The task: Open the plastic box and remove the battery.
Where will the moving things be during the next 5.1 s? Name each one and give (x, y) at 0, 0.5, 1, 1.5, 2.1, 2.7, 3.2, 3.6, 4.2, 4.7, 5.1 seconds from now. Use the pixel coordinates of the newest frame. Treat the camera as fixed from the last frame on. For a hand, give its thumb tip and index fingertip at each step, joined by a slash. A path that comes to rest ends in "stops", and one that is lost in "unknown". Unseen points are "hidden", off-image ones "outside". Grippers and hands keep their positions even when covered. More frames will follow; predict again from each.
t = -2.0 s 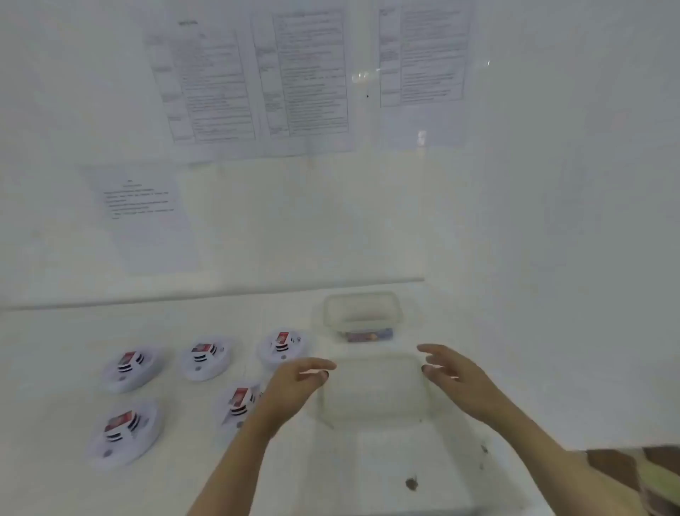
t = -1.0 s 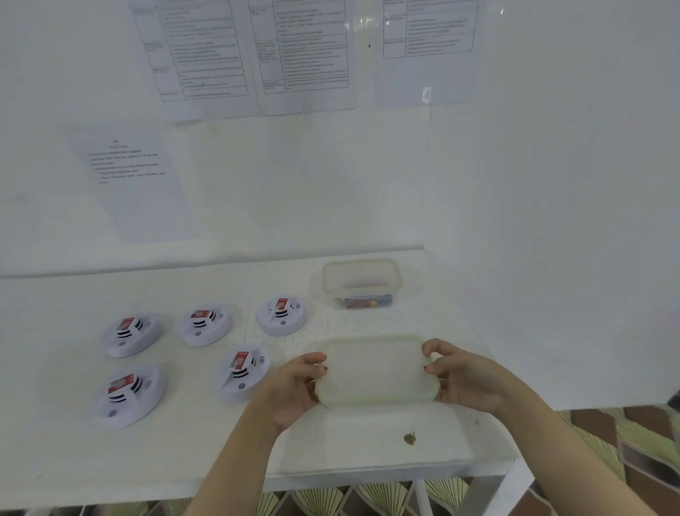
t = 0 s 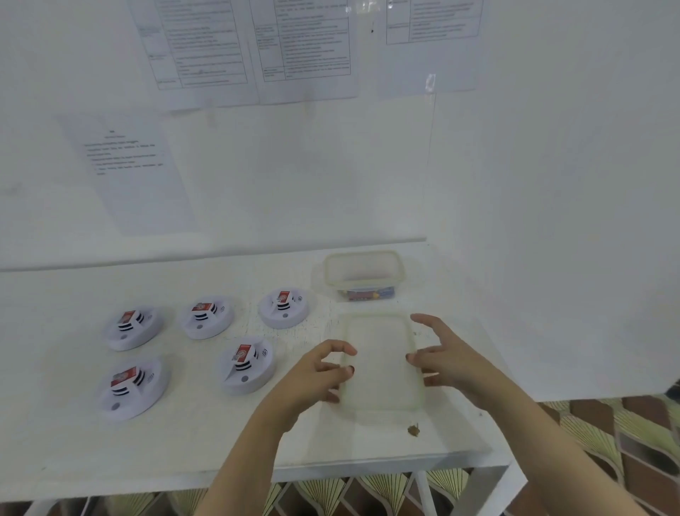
clear lid with green rim: (379, 361) (379, 361) (375, 362) (378, 361) (375, 360) (362, 301) (354, 259) (357, 197) (362, 240) (367, 234) (367, 234)
left hand: (353, 371)/(359, 357) (352, 378)/(343, 359) (352, 356)/(349, 322) (350, 362)/(346, 355) (335, 364)/(337, 353) (313, 311)/(313, 291) (352, 245)/(351, 236) (322, 162)/(319, 168) (327, 241)/(315, 239) (331, 272)/(327, 260) (341, 280)/(334, 261)
right hand: (405, 358)/(405, 318) (404, 361)/(406, 353) (403, 365)/(390, 331) (399, 326)/(385, 310) (434, 347)/(430, 339) (433, 317)/(426, 298) (377, 305)/(371, 274) (387, 209)/(388, 210) (387, 228)/(388, 230) (399, 269)/(390, 259) (398, 272)/(392, 260)

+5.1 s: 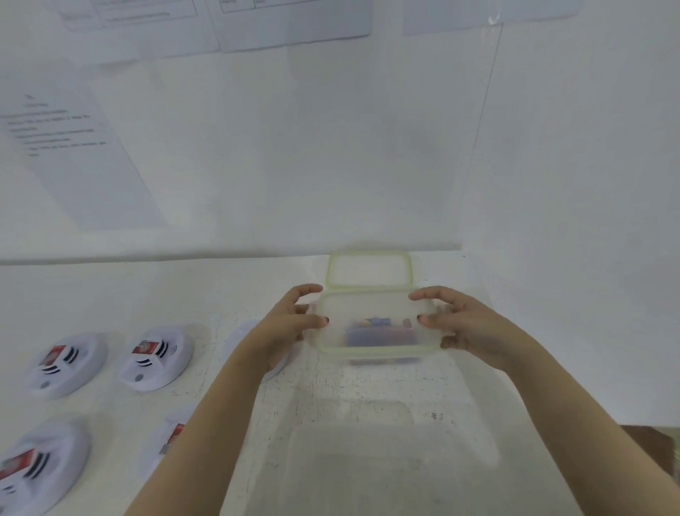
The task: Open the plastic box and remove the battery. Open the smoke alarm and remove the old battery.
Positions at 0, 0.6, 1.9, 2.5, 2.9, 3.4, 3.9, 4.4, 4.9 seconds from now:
small clear plastic battery box: (375, 332) (372, 343) (380, 340) (381, 347) (379, 346) (379, 346) (381, 344) (367, 350) (367, 350)
clear lid with green rim: (375, 321) (372, 334) (380, 327) (382, 335) (379, 286) (372, 252) (370, 270) stops
round white smoke alarm: (168, 445) (168, 445) (168, 445) (168, 445) (168, 445) (168, 445) (168, 445) (168, 445) (147, 441)
left hand: (330, 327)/(326, 292) (350, 330)/(342, 295) (332, 305)/(330, 293) (318, 328)/(318, 302) (308, 302)/(305, 265) (317, 231)/(314, 246) (333, 311)/(335, 307) (267, 379)/(264, 341) (146, 487)/(165, 390)
right hand: (415, 324)/(409, 302) (403, 328)/(413, 291) (420, 317)/(403, 268) (436, 329)/(429, 300) (448, 335)/(423, 282) (420, 235)/(421, 263) (430, 311)/(424, 313) (392, 341)/(397, 315) (231, 443)/(233, 415)

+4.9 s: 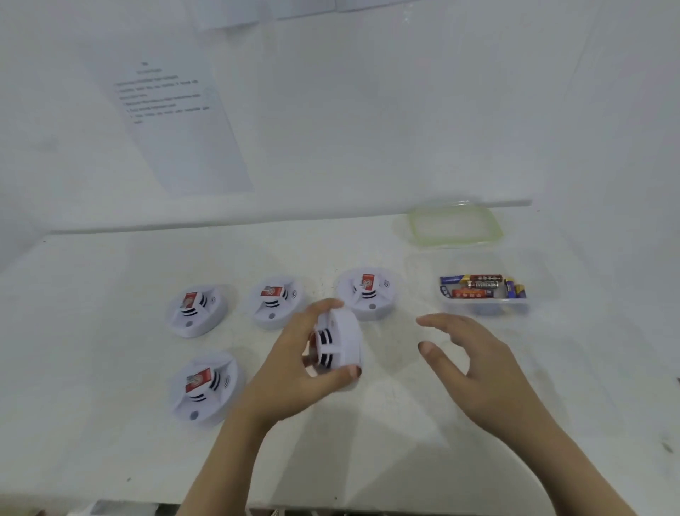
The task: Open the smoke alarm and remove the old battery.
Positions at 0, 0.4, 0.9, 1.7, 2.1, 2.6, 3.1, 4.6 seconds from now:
round white smoke alarm: (336, 346) (335, 348) (330, 380) (322, 409) (322, 408) (322, 408) (302, 388) (299, 393)
white smoke alarm cover plate: hidden (353, 340) (341, 370) (332, 401) (333, 400) (334, 397) (373, 359) hidden
left hand: (359, 372)/(347, 305) (341, 379)/(316, 306) (335, 444)/(319, 326) (331, 466)/(321, 357) (330, 462)/(318, 358) (330, 455)/(324, 368) (318, 433)/(295, 353) (322, 435)/(301, 354)
right hand: (417, 341)/(413, 321) (374, 357)/(370, 306) (359, 388)/(343, 344) (323, 442)/(307, 380) (333, 430)/(308, 371) (334, 422)/(317, 364) (363, 385)/(378, 338) (322, 372)/(326, 368)

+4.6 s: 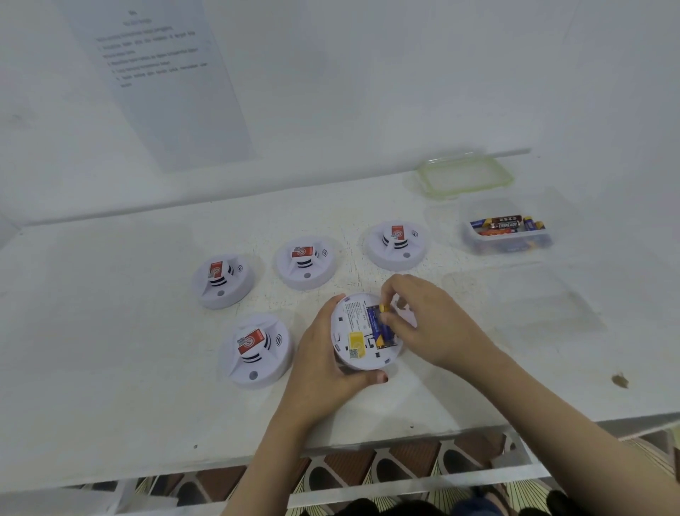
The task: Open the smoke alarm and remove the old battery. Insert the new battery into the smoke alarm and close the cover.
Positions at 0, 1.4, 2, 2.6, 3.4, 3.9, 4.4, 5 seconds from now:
round white smoke alarm: (367, 333) (500, 275) (517, 248) (491, 214) (518, 193) (502, 194) (484, 204) (508, 201)
blue and yellow battery: (385, 325) hidden (557, 342) stops
blue and yellow battery: (375, 328) (519, 272) (540, 250) (575, 307) stops
blue and yellow battery: hidden hidden hidden hidden hidden hidden (537, 219) (546, 173)
left hand: (393, 370)/(365, 295) (519, 318)/(497, 231) (541, 288)/(509, 211) (514, 261)/(479, 190) (547, 223)/(498, 167) (535, 218)/(474, 170) (518, 225)/(454, 181) (542, 225)/(475, 172)
right hand: (381, 314)/(385, 309) (523, 302)/(508, 272) (550, 273)/(523, 249) (581, 291)/(564, 286) (549, 191)/(532, 191) (525, 216)/(547, 207) (534, 219)/(523, 217) (546, 164)/(552, 157)

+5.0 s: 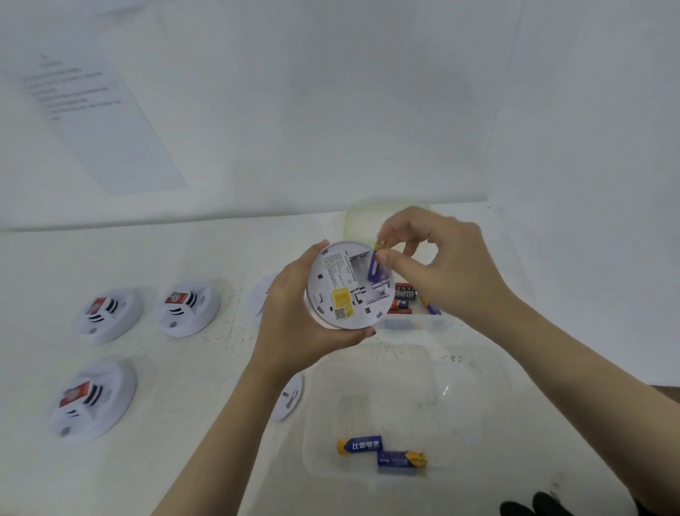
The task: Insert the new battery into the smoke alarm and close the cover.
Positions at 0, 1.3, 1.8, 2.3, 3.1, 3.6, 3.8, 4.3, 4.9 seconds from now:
round white smoke alarm: (350, 285) (347, 296) (341, 301) (348, 305) (344, 287) (355, 294) (356, 292) (326, 287) (328, 292)
blue and yellow battery: (376, 263) (369, 286) (368, 288) (373, 292) (368, 276) (381, 287) (381, 285) (347, 275) (347, 281)
blue and yellow battery: (429, 304) (429, 304) (429, 304) (429, 304) (429, 304) (429, 304) (429, 304) (429, 304) (392, 270)
left hand: (374, 322)/(327, 244) (372, 327)/(327, 251) (369, 323)/(316, 251) (375, 329)/(326, 254) (368, 310)/(312, 237) (377, 317)/(322, 243) (379, 317)/(322, 243) (351, 321)/(296, 251) (353, 325)/(303, 255)
right hand: (380, 251)/(382, 245) (368, 278)/(360, 259) (364, 286)/(362, 264) (372, 284)/(367, 279) (371, 253)/(357, 242) (368, 261)/(368, 253) (368, 258)/(366, 251) (417, 285)/(412, 285) (385, 258)/(389, 254)

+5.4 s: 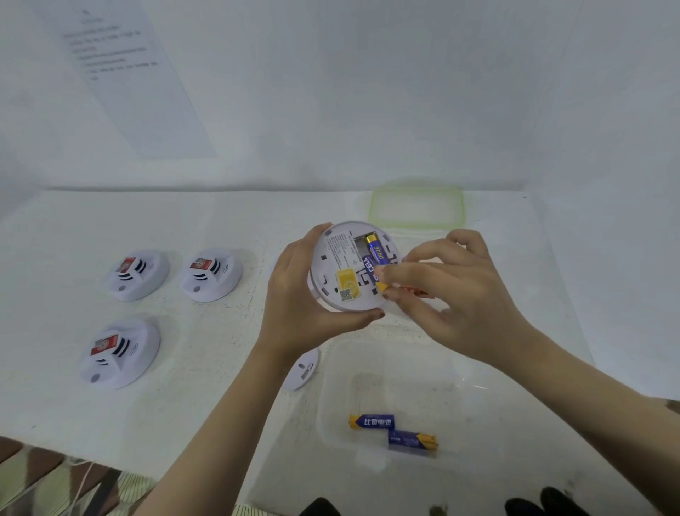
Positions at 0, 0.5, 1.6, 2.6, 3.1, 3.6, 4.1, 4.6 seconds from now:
round white smoke alarm: (355, 266) (363, 273) (197, 317) (144, 300) (155, 292) (139, 291) stops
white smoke alarm cover plate: (301, 368) (301, 368) (301, 368) (244, 296) (206, 289) (202, 290) (203, 293) (207, 288)
blue and yellow battery: (377, 252) (389, 260) (220, 302) hidden hidden hidden hidden hidden
blue and yellow battery: (374, 273) (377, 268) (207, 308) (154, 295) hidden hidden hidden hidden
left hand: (382, 302)/(335, 225) (389, 313)/(339, 225) (228, 350)/(186, 280) (159, 346)/(134, 263) (157, 344)/(151, 254) (142, 338)/(147, 250) (131, 345)/(145, 252) (149, 345)/(140, 249)
right hand: (389, 280)/(386, 274) (391, 285)/(382, 215) (287, 339)/(293, 324) (193, 326)/(209, 268) (150, 313)/(162, 259) (137, 315)/(155, 261) (114, 314)/(131, 257) (115, 312)/(147, 258)

